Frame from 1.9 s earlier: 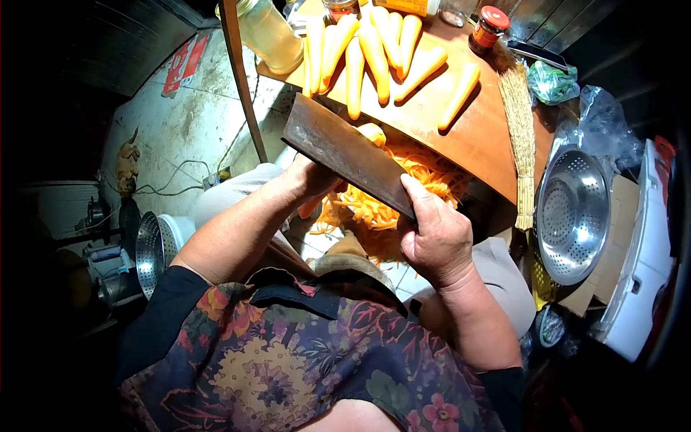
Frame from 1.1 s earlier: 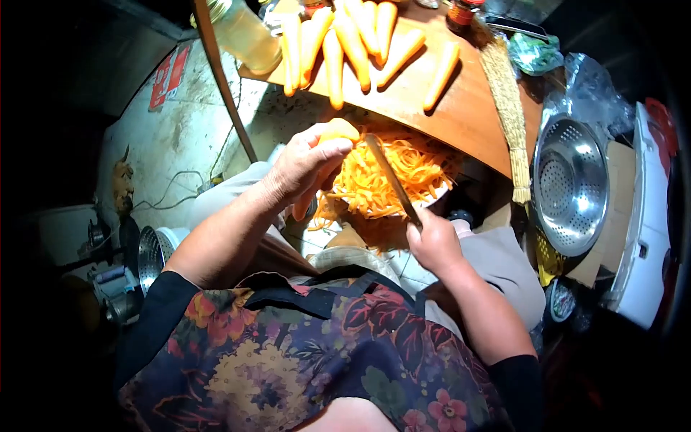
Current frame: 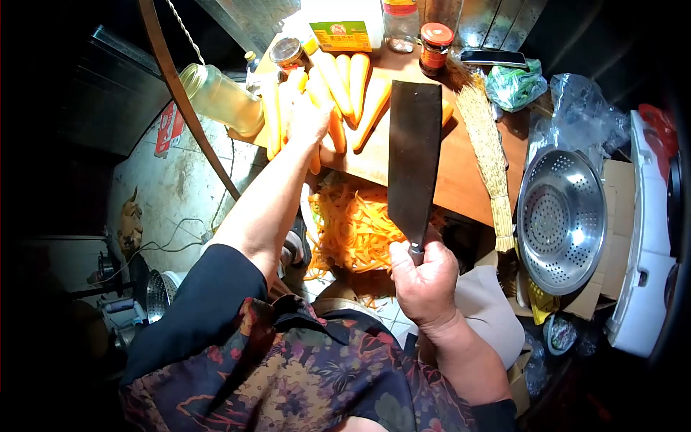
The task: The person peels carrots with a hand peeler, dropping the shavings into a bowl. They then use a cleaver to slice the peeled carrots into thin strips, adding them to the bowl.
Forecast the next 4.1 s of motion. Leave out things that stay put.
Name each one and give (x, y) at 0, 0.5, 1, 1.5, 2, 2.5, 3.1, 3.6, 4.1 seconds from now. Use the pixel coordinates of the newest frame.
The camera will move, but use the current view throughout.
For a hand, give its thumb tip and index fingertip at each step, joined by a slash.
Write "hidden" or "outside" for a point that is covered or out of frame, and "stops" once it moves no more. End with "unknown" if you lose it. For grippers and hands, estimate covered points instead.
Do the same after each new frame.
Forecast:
large dark cleaver: (413, 157) (394, 157) (397, 157) (310, 218) (292, 228) (331, 245) (355, 226) (388, 179) (414, 170)
peeled carrot: (327, 108) (327, 108) (345, 139) (302, 229) (302, 235) (292, 253) (287, 247) (406, 162) (447, 123)
left hand: (333, 96)/(308, 80) (322, 112)/(311, 96) (338, 112)/(327, 97) (324, 210)/(331, 210) (321, 226)/(327, 215) (314, 238)/(316, 241) (298, 243)/(305, 226) (418, 156)/(402, 131) (453, 122)/(435, 95)
right hand: (396, 248)/(401, 227) (382, 246)/(389, 224) (385, 245)/(391, 228) (375, 275)/(362, 241) (364, 280)/(349, 244) (382, 290)/(369, 261) (380, 277)/(380, 258) (401, 267)/(410, 235) (416, 262)/(426, 228)

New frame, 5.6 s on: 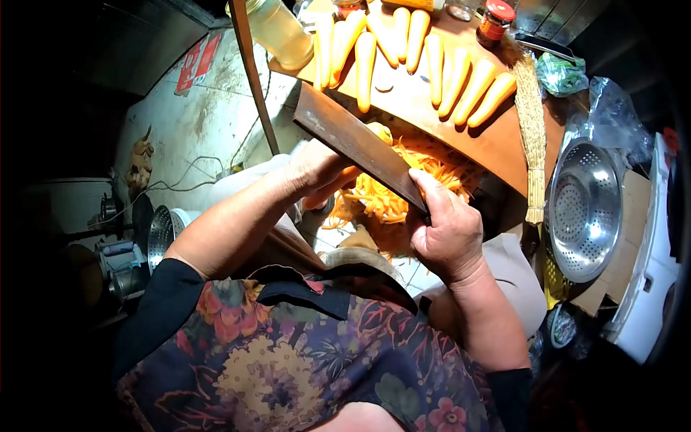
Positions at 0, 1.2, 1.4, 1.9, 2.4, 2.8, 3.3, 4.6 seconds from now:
large dark cleaver: (358, 148) (411, 180) (432, 138) (477, 111) (472, 112) (441, 115) (450, 108) (344, 156)
peeled carrot: (348, 165) (346, 170) (360, 158) (467, 73) (473, 74) stops
peeled carrot: (417, 39) (417, 39) (417, 39) (417, 39) (417, 39) (417, 39) (418, 32) (341, 164)
left hand: (374, 148)/(377, 151) (366, 156)/(377, 157) (379, 146)/(384, 131) (478, 79)/(458, 58) (477, 68)/(460, 48) (422, 37)/(407, 23) (423, 34)/(426, 19) (365, 154)/(374, 140)
right hand: (426, 208)/(417, 175) (424, 228)/(427, 218) (432, 201)/(437, 188) (466, 195)/(465, 176) (461, 199)/(463, 173) (441, 198)/(443, 173) (450, 184)/(454, 162) (418, 215)/(408, 173)

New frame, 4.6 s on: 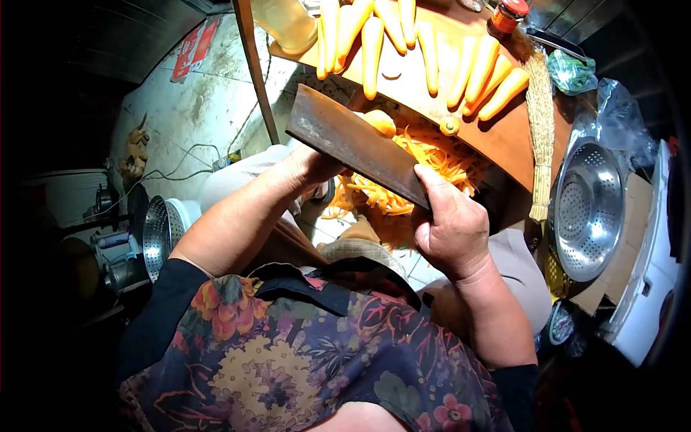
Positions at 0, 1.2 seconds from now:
large dark cleaver: (354, 146) (444, 122)
peeled carrot: (348, 153) (366, 128)
left hand: (377, 144)/(384, 129) (385, 113)/(385, 103)
right hand: (431, 211)/(424, 167) (438, 194)/(441, 186)

